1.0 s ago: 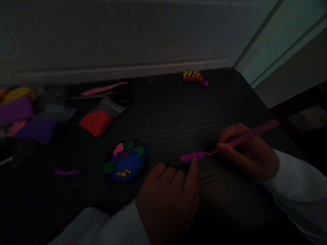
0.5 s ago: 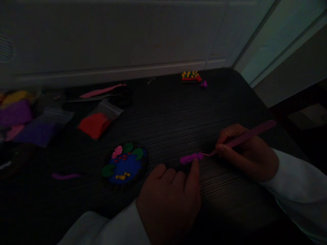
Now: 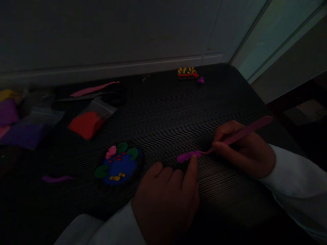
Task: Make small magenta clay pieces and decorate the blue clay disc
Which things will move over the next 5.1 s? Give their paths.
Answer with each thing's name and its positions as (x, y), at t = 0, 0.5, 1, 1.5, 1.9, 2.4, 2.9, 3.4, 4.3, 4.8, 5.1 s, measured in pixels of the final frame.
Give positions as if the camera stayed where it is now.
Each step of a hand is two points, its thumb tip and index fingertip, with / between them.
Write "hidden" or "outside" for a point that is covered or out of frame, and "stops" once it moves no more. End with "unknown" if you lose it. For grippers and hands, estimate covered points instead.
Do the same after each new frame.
pink curved tweezers: (238, 135) (238, 136) (242, 133) (243, 131) (230, 122) (216, 114) (218, 110) (219, 109) (220, 112) stops
left hand: (196, 185)/(198, 159) (197, 184)/(199, 158) (197, 185)/(199, 158) (197, 184)/(199, 155) (195, 187)/(200, 161) (190, 199)/(193, 174) (191, 199)/(193, 170) (192, 200)/(193, 169) (192, 197)/(190, 163) stops
right hand: (218, 147)/(216, 143) (217, 147)/(216, 145) (220, 144)/(220, 141) (220, 143)/(220, 138) (222, 127)/(215, 117) (218, 125)/(211, 113) (221, 116)/(214, 109) (225, 115)/(217, 108) (211, 175)/(196, 160) (205, 176)/(192, 159) (206, 175)/(193, 157)

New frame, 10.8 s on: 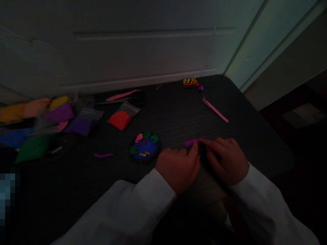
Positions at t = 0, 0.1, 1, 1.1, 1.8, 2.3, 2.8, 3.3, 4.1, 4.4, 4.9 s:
left hand: (199, 160)/(198, 142) (200, 160)/(198, 142) (199, 160)/(196, 144) (198, 159)/(195, 144) (199, 160)/(195, 144) (199, 160)/(195, 144) (198, 160)/(194, 144) (196, 163)/(194, 144) (194, 165)/(192, 146) stops
right hand: (208, 151)/(201, 140) (208, 151)/(201, 140) (208, 152)/(201, 140) (208, 152)/(200, 140) (207, 154)/(198, 141) (207, 154)/(198, 142) (206, 154)/(198, 141) (206, 154)/(197, 142) (203, 156)/(194, 142) (200, 158)/(191, 144) (201, 155)/(194, 143)

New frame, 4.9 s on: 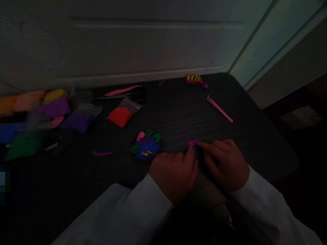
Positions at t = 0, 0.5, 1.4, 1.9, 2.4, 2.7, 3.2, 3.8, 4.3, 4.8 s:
magenta clay petal piece: (193, 142) (192, 142) (190, 143) (188, 142) (188, 145) (188, 145) (187, 143) (199, 144) (199, 159) (198, 163)
left hand: (196, 165)/(194, 147) (195, 165)/(193, 148) (193, 167)/(191, 164) (195, 170)/(192, 171) (202, 177)/(202, 170) (211, 191)/(208, 187) (189, 183)/(197, 173) (183, 167)/(187, 153) (190, 162)/(191, 156) (192, 159)/(197, 157)
right hand: (205, 155)/(197, 143) (204, 157)/(195, 144) (202, 158)/(192, 143) (200, 159)/(189, 144) (200, 154)/(195, 146) (191, 153)/(194, 146) (192, 150)/(192, 139) (201, 150)/(196, 142) (200, 167)/(199, 157) (200, 169)/(198, 160)

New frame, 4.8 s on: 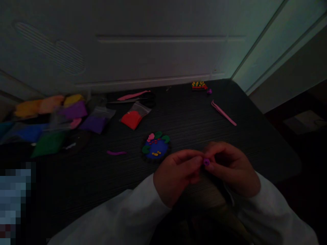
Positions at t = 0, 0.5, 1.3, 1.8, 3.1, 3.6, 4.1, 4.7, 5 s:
magenta clay petal piece: (206, 162) (206, 163) (203, 159) (203, 160) (205, 159) (207, 162) (201, 154) stops
left hand: (201, 159)/(205, 157) (200, 159)/(204, 158) (199, 156)/(200, 156) (199, 157)/(199, 156) (202, 161)/(203, 159) (205, 166)/(206, 160) (199, 158)/(200, 152) (199, 156)/(201, 153) (199, 155)/(201, 154)
right hand: (208, 168)/(206, 159) (207, 167)/(205, 158) (205, 165)/(205, 158) (205, 164)/(202, 155) (209, 163)/(207, 160) (208, 166)/(212, 160) (212, 161)/(216, 158) (214, 159)/(217, 155) (214, 159)/(216, 155)

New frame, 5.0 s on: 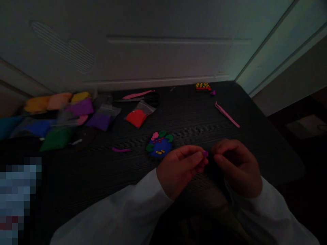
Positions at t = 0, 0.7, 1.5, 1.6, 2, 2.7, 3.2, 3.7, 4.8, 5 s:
magenta clay petal piece: (205, 154) (197, 154) (203, 154) (204, 154) (202, 153) (198, 149) (198, 153) (206, 159) outside outside
left hand: (202, 154)/(205, 153) (194, 145)/(197, 161) (198, 150)/(202, 157) (199, 151)/(204, 156) (199, 154)/(203, 147) (197, 151)/(202, 144) (197, 151)/(198, 152) (207, 161)/(214, 155) unknown
right hand: (217, 158)/(219, 155) (215, 159)/(218, 154) (224, 160)/(225, 154) (222, 157)/(223, 152) (220, 157)/(223, 148) (220, 143)/(220, 139) (220, 142)/(219, 138) (219, 142)/(219, 137) (223, 141)/(219, 136) (223, 141)/(219, 136)

